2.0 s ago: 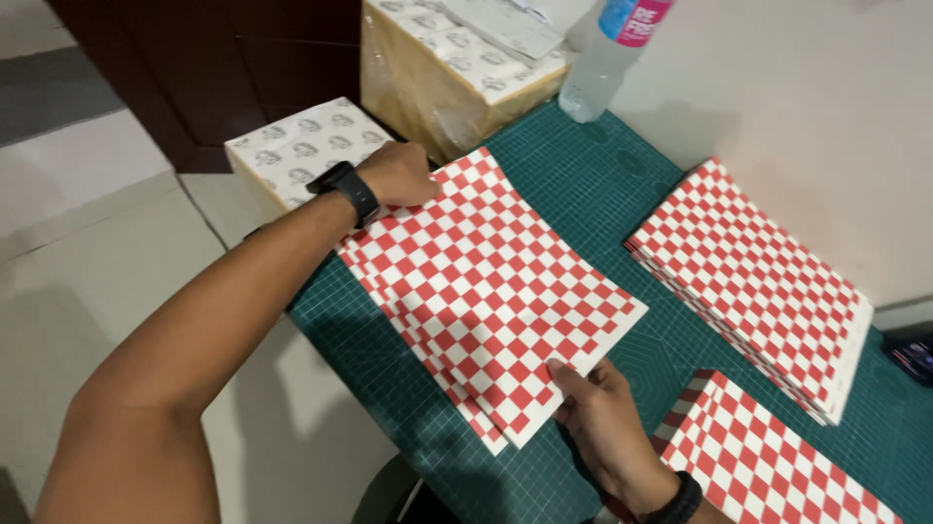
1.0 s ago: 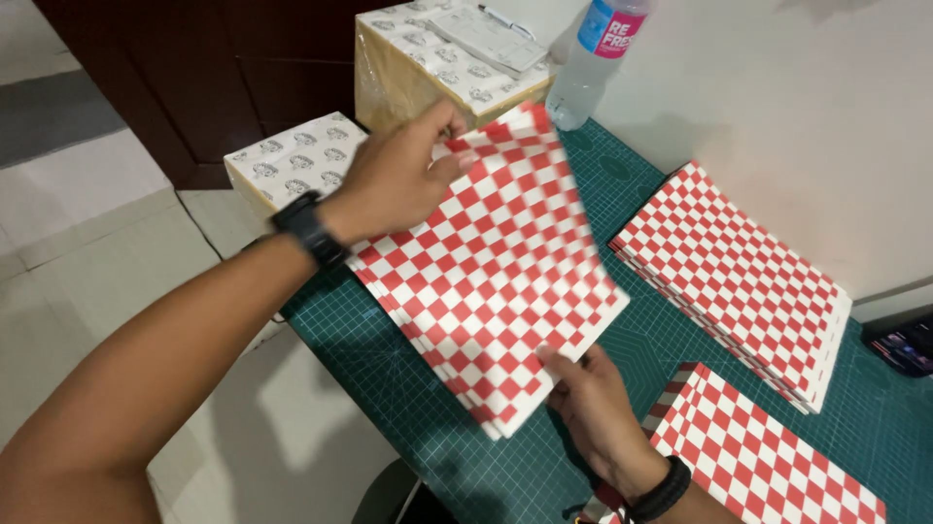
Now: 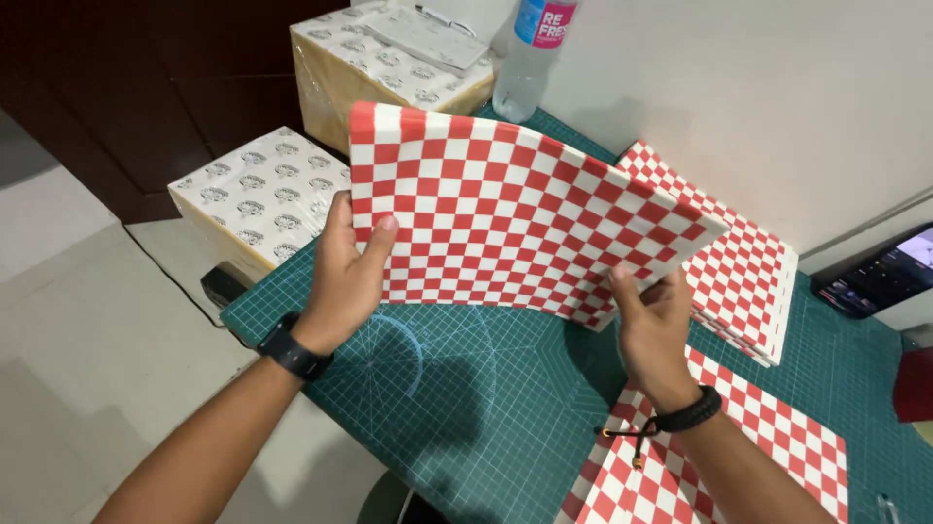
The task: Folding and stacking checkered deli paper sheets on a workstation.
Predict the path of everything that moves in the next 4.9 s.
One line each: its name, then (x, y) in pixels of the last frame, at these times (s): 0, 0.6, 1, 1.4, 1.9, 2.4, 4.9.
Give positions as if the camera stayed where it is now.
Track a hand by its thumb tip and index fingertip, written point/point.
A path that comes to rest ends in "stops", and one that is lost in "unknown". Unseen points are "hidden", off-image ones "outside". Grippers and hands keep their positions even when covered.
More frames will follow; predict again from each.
red and white checkered paper stack: (518, 221) (509, 235) (456, 237) (509, 169) (729, 229) (687, 250) (661, 241)
left hand: (394, 228)/(390, 200) (388, 248)/(368, 197) (353, 248)/(341, 216) (377, 215)/(371, 207) (666, 170)/(650, 168) (613, 187)/(618, 173) (534, 243)/(545, 199)
right hand: (610, 267)/(635, 234) (613, 287)/(655, 244) (620, 286)/(632, 253) (680, 253)/(687, 228) (838, 280)/(847, 266) (781, 290)/(781, 284) outside

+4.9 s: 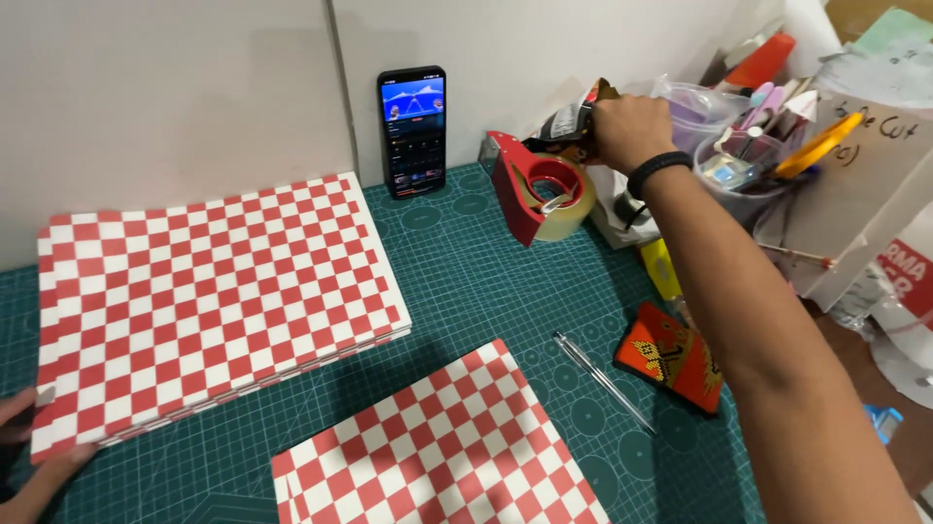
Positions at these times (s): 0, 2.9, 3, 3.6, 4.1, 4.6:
red and white checkered paper stack: (437, 458) (437, 458) (437, 458) (437, 458) (437, 458) (460, 491)
right hand: (576, 147)/(608, 130) (659, 454)/(675, 458) (661, 456)/(677, 461) unknown

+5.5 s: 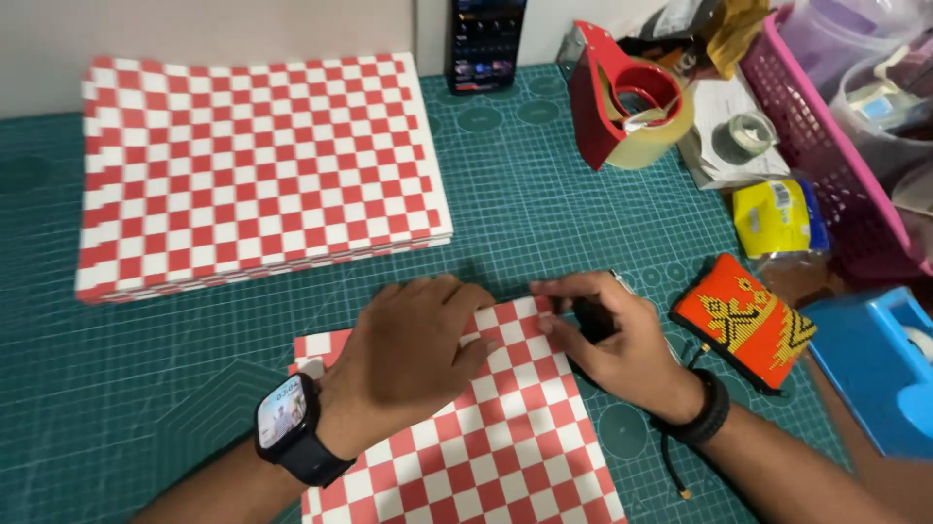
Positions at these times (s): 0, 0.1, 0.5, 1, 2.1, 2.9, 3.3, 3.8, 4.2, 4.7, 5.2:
left hand: (488, 340)/(486, 315) (484, 339)/(485, 311) (296, 346)/(312, 310) (301, 474)/(280, 367) (434, 329)/(430, 318) (502, 323)/(499, 300) (500, 322)/(499, 301) (485, 308)/(492, 331) (485, 307)/(493, 333) (489, 315)/(488, 345) (492, 321)/(495, 339)
right hand: (544, 322)/(547, 291) (541, 324)/(543, 294) (541, 320)/(533, 301) (549, 311)/(531, 300) (547, 319)/(530, 307) (544, 321)/(559, 300) (547, 333)/(558, 315) (540, 354)/(567, 345) (544, 365)/(569, 355) (556, 327)/(572, 309) (544, 326)/(564, 305)

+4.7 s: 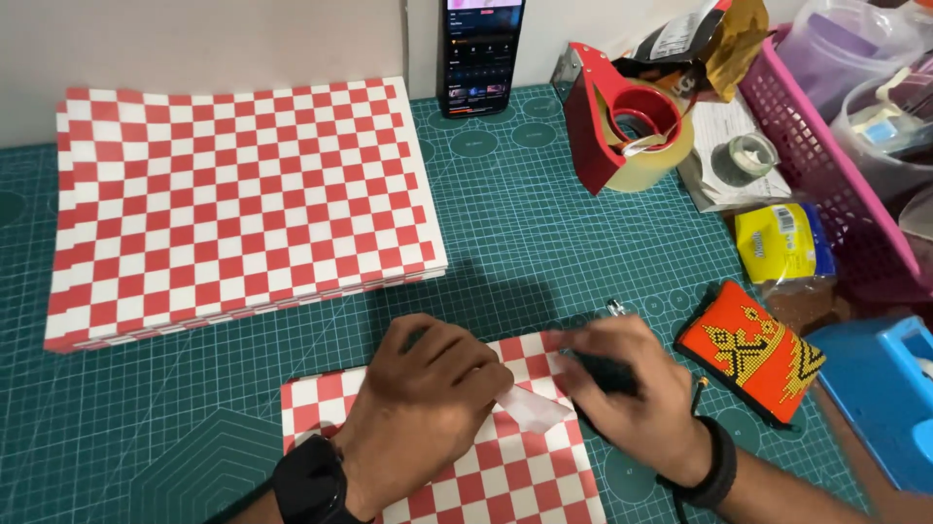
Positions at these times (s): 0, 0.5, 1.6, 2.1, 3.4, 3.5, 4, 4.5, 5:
left hand: (489, 357)/(488, 390) (492, 362)/(496, 382) (492, 360)/(502, 369) (493, 361)/(495, 384) (489, 371)/(496, 393) (496, 376)/(500, 387) (482, 371)/(495, 401) (486, 377)/(496, 393) (485, 374)/(496, 390)
right hand: (559, 367)/(575, 349) (546, 365)/(567, 344) (546, 359)/(564, 344) (555, 381)/(590, 359) (539, 369)/(573, 344) (541, 381)/(577, 357) (547, 361)/(579, 346) (550, 386)/(590, 374) (547, 379)/(578, 360)

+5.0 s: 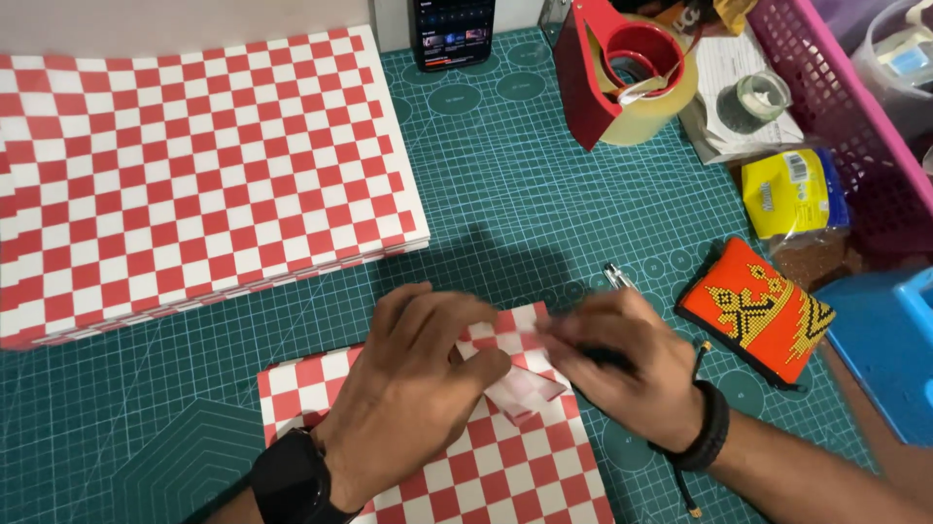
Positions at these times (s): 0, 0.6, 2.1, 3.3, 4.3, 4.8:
left hand: (472, 352)/(485, 368) (476, 355)/(485, 368) (460, 351)/(490, 373) (480, 353)/(487, 368) (472, 353)/(488, 376) (498, 362)/(485, 377)

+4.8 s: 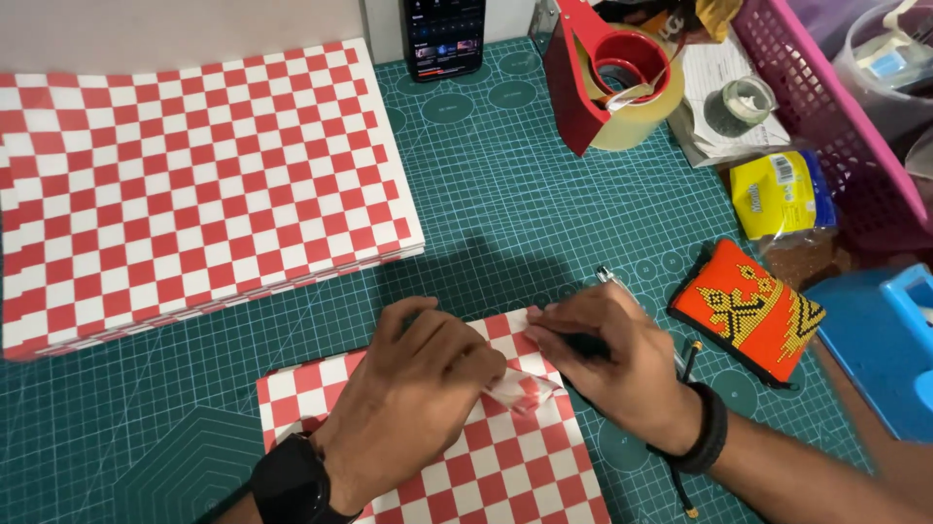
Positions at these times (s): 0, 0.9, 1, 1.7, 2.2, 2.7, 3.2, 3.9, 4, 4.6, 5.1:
left hand: (494, 362)/(481, 377) (467, 350)/(482, 372) (477, 350)/(486, 369) (487, 355)/(486, 370) (482, 361)/(481, 372) (479, 362)/(494, 371) (493, 357)/(485, 377) (461, 350)/(491, 361) (465, 352)/(486, 372) (489, 355)/(491, 367) (481, 355)/(495, 316)
right hand: (531, 338)/(557, 316) (544, 344)/(548, 326) (533, 334)/(548, 315) (548, 375)/(567, 356) (539, 360)/(577, 333) (533, 378)/(572, 348) (532, 336)/(558, 318) (531, 337)/(554, 322) (529, 339)/(554, 326) (535, 351)/(570, 339) (551, 344)/(584, 332)

